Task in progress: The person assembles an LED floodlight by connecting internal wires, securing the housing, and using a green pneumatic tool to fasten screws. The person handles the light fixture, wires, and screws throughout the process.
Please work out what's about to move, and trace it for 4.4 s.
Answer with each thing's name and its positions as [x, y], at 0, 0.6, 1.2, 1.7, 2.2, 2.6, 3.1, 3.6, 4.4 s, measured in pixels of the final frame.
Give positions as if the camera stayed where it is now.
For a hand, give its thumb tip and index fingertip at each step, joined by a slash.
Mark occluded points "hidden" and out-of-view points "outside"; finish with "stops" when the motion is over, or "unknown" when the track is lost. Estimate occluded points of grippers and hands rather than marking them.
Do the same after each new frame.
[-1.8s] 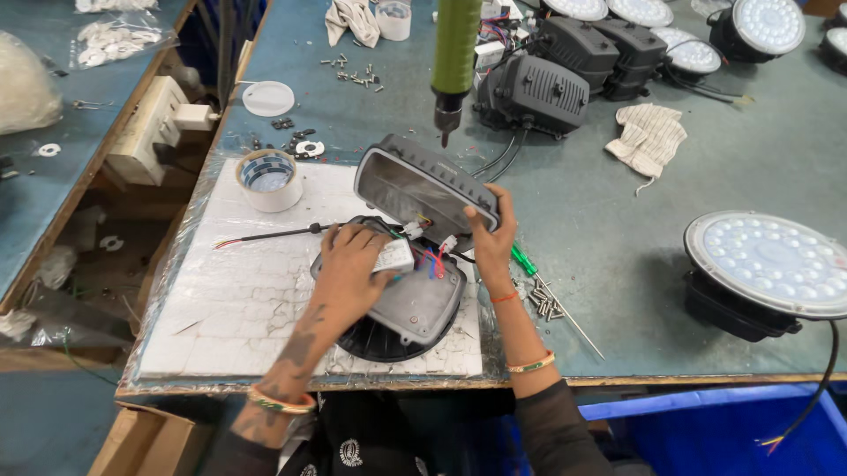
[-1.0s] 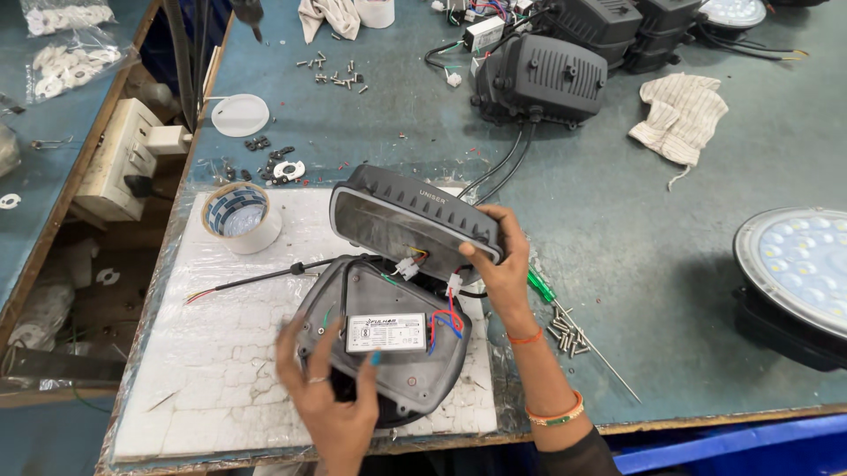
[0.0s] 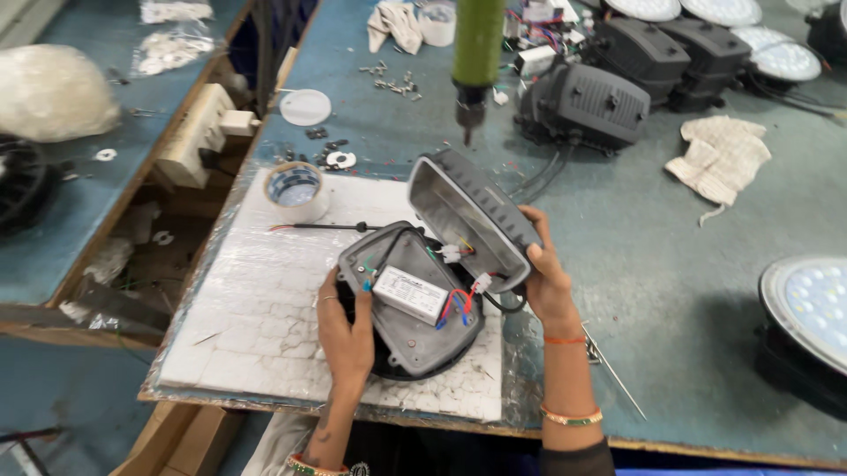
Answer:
dark grey ribbed housing cover: [472, 218] [477, 240] [502, 256] [489, 253] [495, 257] [507, 290] stops
left hand: [362, 291]/[336, 268] [364, 275]/[351, 245] [399, 330]/[420, 305] [415, 355]/[431, 317] [427, 320]/[429, 308] [435, 301]/[429, 303] [417, 312]/[419, 303] [416, 310]/[421, 303] [407, 343]/[433, 315]
right hand: [535, 251]/[518, 209] [537, 270]/[518, 219] [543, 314]/[543, 255] [541, 273]/[535, 243] [575, 275]/[550, 242] [538, 302]/[586, 277] [435, 354]/[432, 342] [462, 317]/[462, 315] [445, 222]/[439, 194]

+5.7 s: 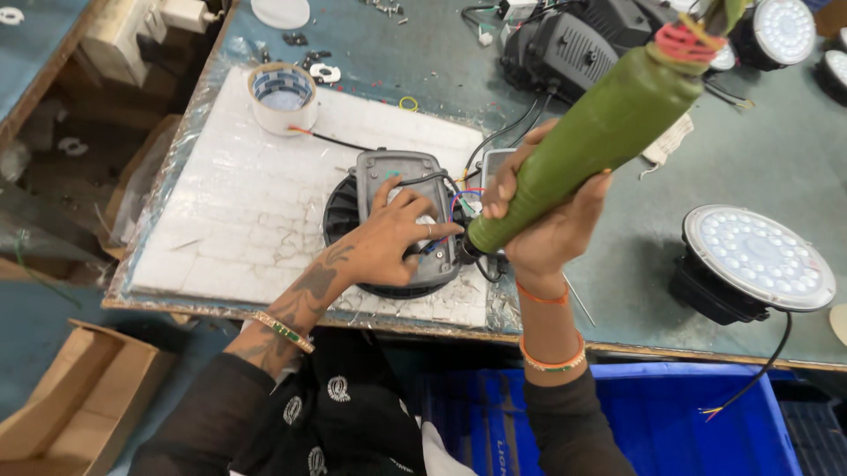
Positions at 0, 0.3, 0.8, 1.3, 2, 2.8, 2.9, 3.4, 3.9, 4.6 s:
green pneumatic screwdriver: [582, 148] [553, 159] [548, 160] [543, 159] [547, 162] [552, 170] [554, 172] [559, 182] [562, 180] [566, 194]
left hand: [405, 261]/[458, 232] [404, 258]/[451, 235] [405, 256]/[451, 235] [406, 255]/[452, 234] [409, 254]/[457, 234] [419, 265]/[454, 244] [422, 267]/[455, 244] [419, 259]/[454, 252] [423, 262]/[454, 249] [420, 258]/[460, 253]
right hand: [618, 180]/[532, 146] [582, 190]/[514, 153] [574, 195]/[507, 160] [568, 197]/[504, 157] [574, 197]/[507, 162] [575, 209]/[511, 167] [580, 213]/[514, 168] [572, 223]/[517, 174] [568, 221]/[520, 174] [572, 225]/[515, 187]

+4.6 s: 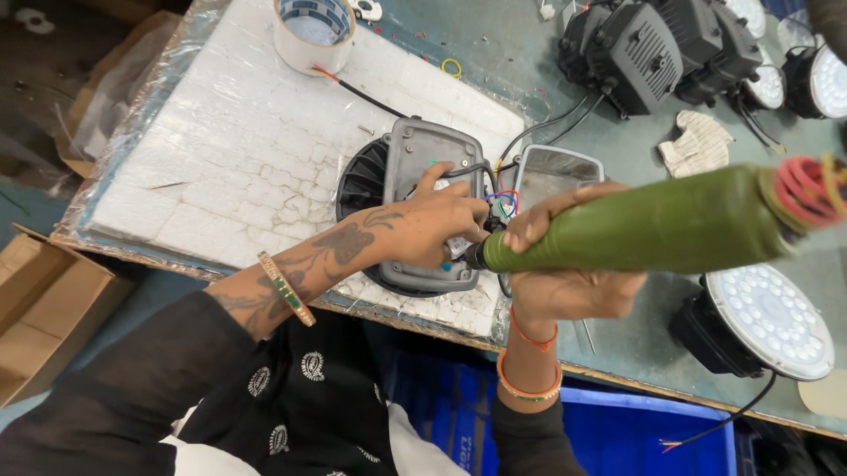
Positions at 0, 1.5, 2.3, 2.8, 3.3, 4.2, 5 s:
dark grey ribbed housing cover: [557, 178] [557, 178] [557, 178] [558, 228] [562, 225] [603, 202] [621, 200]
white LED driver with wires: [450, 219] [447, 220] [433, 222] stops
green pneumatic screwdriver: [642, 227] [615, 220] outside stops
left hand: [435, 252]/[482, 256] [436, 256]/[476, 245] [382, 228]/[353, 167] [375, 211]/[369, 132] [462, 261]/[481, 218] [508, 203]/[539, 197] [494, 209]/[531, 204]
right hand: [654, 272]/[582, 205] [616, 243]/[571, 194] [643, 183]/[678, 167] [568, 243]/[592, 217] [571, 237]/[582, 206] [582, 234]/[624, 172] [595, 231]/[653, 167]

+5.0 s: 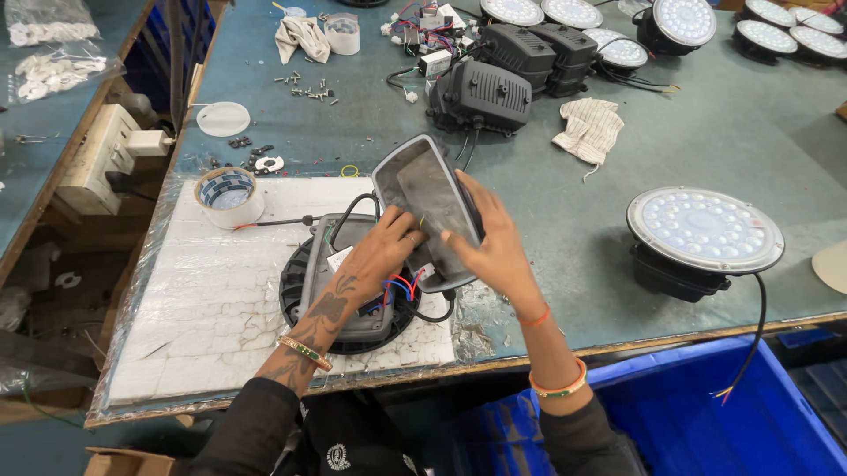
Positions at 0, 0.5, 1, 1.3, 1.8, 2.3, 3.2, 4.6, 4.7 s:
dark grey ribbed housing cover: [427, 209] [417, 197] [373, 222] [382, 213] [378, 220] [353, 217] [339, 231] [349, 234] [350, 235]
black power cable: [281, 222] [281, 222] [281, 222] [281, 222] [281, 222] [281, 222] [399, 203] [482, 229] [493, 236]
small black cable gland nut: [307, 219] [307, 219] [307, 219] [307, 219] [307, 219] hidden hidden hidden [570, 260]
left hand: [397, 251]/[422, 235] [411, 240]/[413, 233] [370, 251]/[380, 235] [371, 247]/[376, 224] [380, 246]/[391, 229] [315, 201]/[334, 197] [294, 231]/[311, 224] [307, 235]/[321, 227] [307, 236]/[321, 227]
right hand: [457, 234]/[461, 174] [464, 228]/[445, 161] [421, 245]/[407, 208] [440, 251]/[423, 227] [427, 229]/[419, 232] [426, 241]/[406, 222] [415, 219]/[406, 209] [537, 251]/[539, 224] [556, 267]/[561, 250]

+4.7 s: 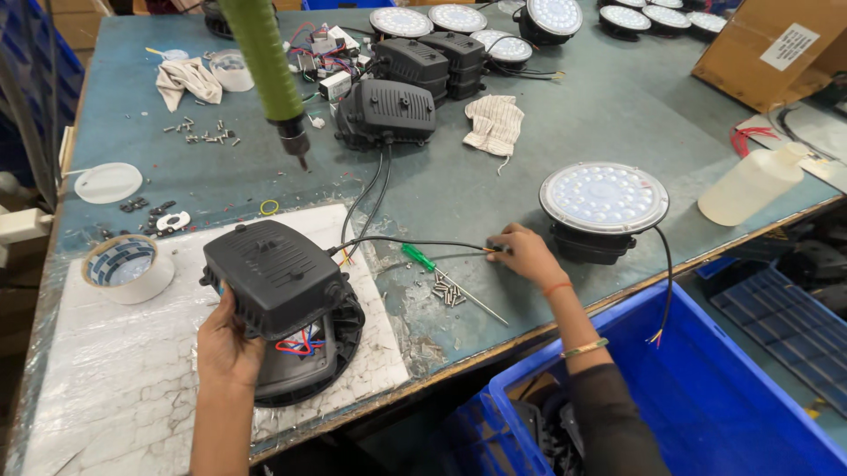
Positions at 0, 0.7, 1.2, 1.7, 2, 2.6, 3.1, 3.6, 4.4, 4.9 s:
dark grey ribbed housing cover: [273, 275] [274, 272] [271, 274] [280, 266] [288, 244] [283, 245] [311, 224] [307, 226] [304, 214] [317, 207]
black power cable: [423, 242] [409, 241] [415, 239] [421, 247] [406, 273] stops
small black cable gland nut: [503, 249] [480, 249] [478, 257] stops
left hand: [222, 289]/[237, 274] [221, 287]/[239, 273] [200, 276]/[246, 267] [251, 254]/[257, 248] [265, 235]/[270, 228] [291, 269]/[284, 259] [305, 281]/[310, 276] [290, 283]/[286, 275] [299, 296]/[310, 290] [301, 290]/[305, 283]
right hand: [491, 259]/[492, 242] [453, 243]/[452, 232] [353, 239]/[346, 232] [346, 243]/[340, 240] [335, 309]/[315, 226] [305, 317]/[294, 253] [337, 264]/[325, 227] [348, 272]/[319, 230] [338, 258]/[337, 221] [392, 239]/[384, 234]

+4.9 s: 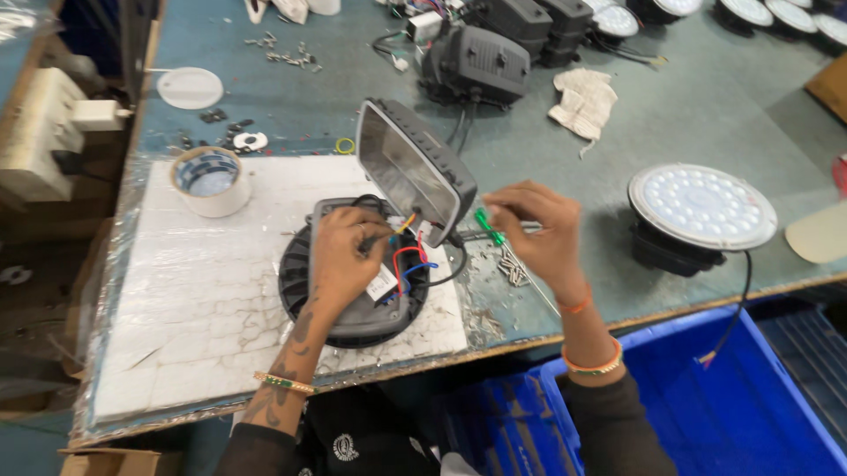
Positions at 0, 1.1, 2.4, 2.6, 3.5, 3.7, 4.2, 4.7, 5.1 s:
left hand: [384, 241]/[390, 235] [385, 236]/[389, 231] [374, 235]/[379, 230] [373, 234]/[380, 231] [376, 221]/[383, 221] [375, 221]/[382, 220] [380, 224]/[386, 224] [374, 235]/[381, 229] [367, 232]/[378, 228]
right hand: [498, 209]/[491, 202] [492, 259]/[492, 255] [385, 229]/[387, 212] [387, 229]/[392, 221] [382, 233]/[387, 225] [382, 238]/[378, 228] [401, 240]/[386, 233] [404, 238]/[390, 225] [401, 243]/[388, 227]

